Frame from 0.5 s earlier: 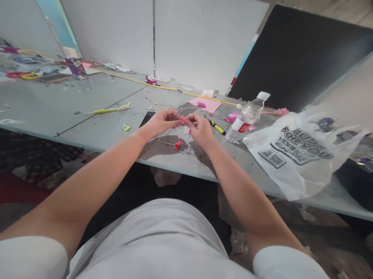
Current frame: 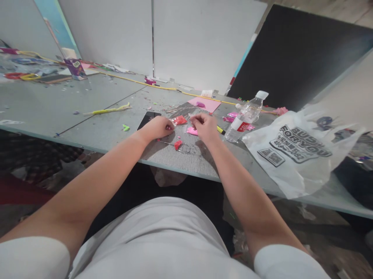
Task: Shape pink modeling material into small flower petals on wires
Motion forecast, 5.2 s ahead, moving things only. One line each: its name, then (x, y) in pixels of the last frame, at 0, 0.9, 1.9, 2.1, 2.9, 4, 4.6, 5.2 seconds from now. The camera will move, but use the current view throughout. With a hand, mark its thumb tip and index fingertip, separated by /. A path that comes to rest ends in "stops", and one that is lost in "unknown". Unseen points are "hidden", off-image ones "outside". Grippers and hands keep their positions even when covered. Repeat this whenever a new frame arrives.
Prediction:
small pink clay rose: hidden hidden hidden hidden hidden (178, 138) (176, 152) (177, 161)
pink clay petal: hidden hidden (169, 189) (174, 190) hidden (197, 135) (183, 156) (181, 162)
left hand: (173, 132)/(173, 133) (182, 185)/(173, 188) (168, 185)/(171, 195) (171, 183)/(170, 194) (173, 133)/(177, 133) (177, 140)/(179, 140) (176, 152)/(181, 155) (176, 162)/(183, 162)
right hand: (191, 119)/(190, 121) (175, 186)/(159, 178) (167, 195)/(173, 175) (169, 192)/(173, 175) (207, 96)/(205, 113) (194, 133)/(194, 145) (180, 157)/(184, 156) (178, 168)/(181, 162)

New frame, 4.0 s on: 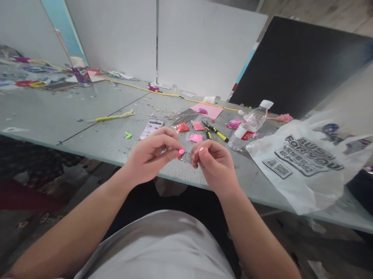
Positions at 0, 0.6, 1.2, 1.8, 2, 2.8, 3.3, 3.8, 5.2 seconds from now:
small pink clay rose: (181, 151) (182, 170) (182, 183) (187, 186) (189, 190) (189, 211) (188, 213) (183, 212) hidden
pink clay petal: (201, 150) (188, 176) (187, 186) (192, 189) (192, 193) hidden hidden hidden hidden
left hand: (181, 153)/(182, 153) (180, 170)/(186, 174) (180, 184)/(188, 184) (186, 191)/(196, 186) (188, 197)/(197, 188) (190, 219)/(208, 214) (190, 216)/(198, 219) (188, 219)/(194, 223) (174, 141)/(176, 140)
right hand: (198, 148)/(198, 159) (184, 177)/(189, 175) (183, 191)/(186, 187) (194, 190)/(190, 194) (194, 195)/(196, 204) (187, 218)/(202, 224) (182, 223)/(198, 223) (182, 222)/(195, 227) (193, 134)/(195, 137)

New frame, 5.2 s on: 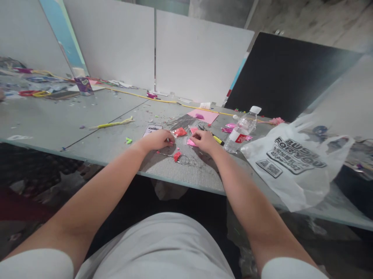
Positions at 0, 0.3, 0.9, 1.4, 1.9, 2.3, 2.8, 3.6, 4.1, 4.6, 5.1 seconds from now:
small lump of pink clay: hidden (180, 136) (183, 136) (173, 134) (171, 140) (170, 145) stops
pink clay petal: hidden hidden hidden hidden hidden hidden (172, 170) (173, 195) (177, 188) (180, 182) (175, 192)
left hand: (172, 145)/(174, 144) (182, 135)/(183, 133) (184, 137)/(185, 137) (176, 136)/(178, 135) (177, 143)/(176, 141) (173, 131)/(172, 132) (178, 169)/(172, 174) (175, 192)/(169, 204) (178, 192)/(169, 198) (178, 179)/(172, 189) (177, 187)/(171, 196)
right hand: (190, 138)/(192, 141) (184, 137)/(182, 136) (184, 138)/(184, 140) (195, 130)/(196, 131) (191, 130)/(191, 130) (191, 130)/(190, 134) (178, 175)/(164, 167) (171, 197)/(175, 181) (176, 188)/(163, 190) (182, 182)/(182, 181) (172, 194)/(167, 189)

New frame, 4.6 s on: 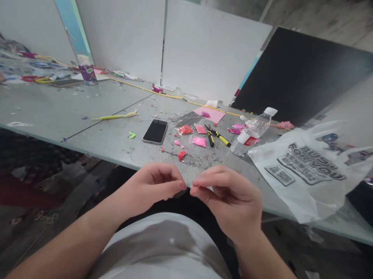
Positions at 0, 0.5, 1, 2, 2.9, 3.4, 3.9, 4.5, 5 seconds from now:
pink clay petal: (192, 188) (185, 199) (178, 211) hidden hidden hidden hidden hidden (179, 210)
left hand: (188, 184)/(179, 194) (187, 193)/(178, 202) (180, 206)/(169, 216) (180, 179)/(177, 192) (186, 194)/(174, 204) (184, 211)/(175, 213) (183, 189)/(175, 200) (187, 204)/(174, 212) (179, 208)/(176, 216)
right hand: (192, 188)/(195, 188) (181, 202)/(177, 196) (176, 216)/(178, 206) (192, 186)/(186, 178) (180, 204)/(166, 200) (181, 205)/(172, 212) (187, 190)/(188, 194) (177, 207)/(170, 206) (182, 212)/(169, 212)

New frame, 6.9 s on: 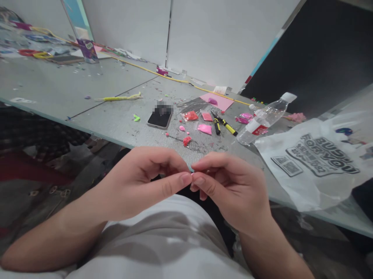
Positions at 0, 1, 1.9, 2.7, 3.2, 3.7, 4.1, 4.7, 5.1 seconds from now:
pink clay petal: hidden (198, 174) (202, 196) (199, 184) (196, 177) (197, 186) (197, 187) (210, 196) (242, 112)
left hand: (195, 175)/(190, 188) (187, 168)/(180, 189) (196, 186)/(195, 190) (199, 190)/(214, 186) (201, 184)/(201, 179) (198, 188)/(206, 193) (199, 188)/(204, 195) (198, 208)/(211, 198) (184, 132)/(181, 129)
right hand: (184, 179)/(192, 173) (200, 176)/(197, 170) (194, 200)/(201, 173) (190, 180)/(206, 163) (185, 179)/(204, 168) (189, 192)/(205, 182) (191, 197)/(204, 186) (201, 205)/(207, 189) (237, 110)/(222, 121)

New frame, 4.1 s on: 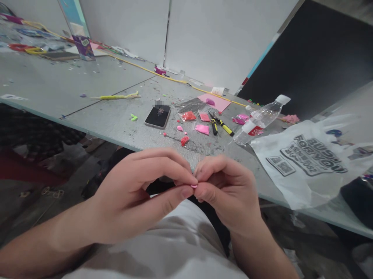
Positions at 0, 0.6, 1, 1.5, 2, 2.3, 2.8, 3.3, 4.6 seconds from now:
small pink clay rose: (185, 133) (185, 133) (185, 133) (185, 133) (192, 140) (196, 145) (204, 153) (210, 169) (218, 184)
pink clay petal: (194, 186) (206, 195) (238, 113) (215, 111) (217, 111) (221, 110) (224, 170) (220, 183) (220, 189)
left hand: (196, 187)/(201, 194) (195, 207)/(208, 197) (182, 132)/(179, 129) (179, 130)/(182, 123) unknown
right hand: (189, 196)/(201, 186) (198, 204)/(204, 189) (233, 111)/(219, 122) (216, 108)/(209, 120) (221, 107)/(211, 120) (224, 109)/(214, 122) (214, 171)/(217, 156) (210, 187)/(228, 165) (213, 184)/(222, 182)

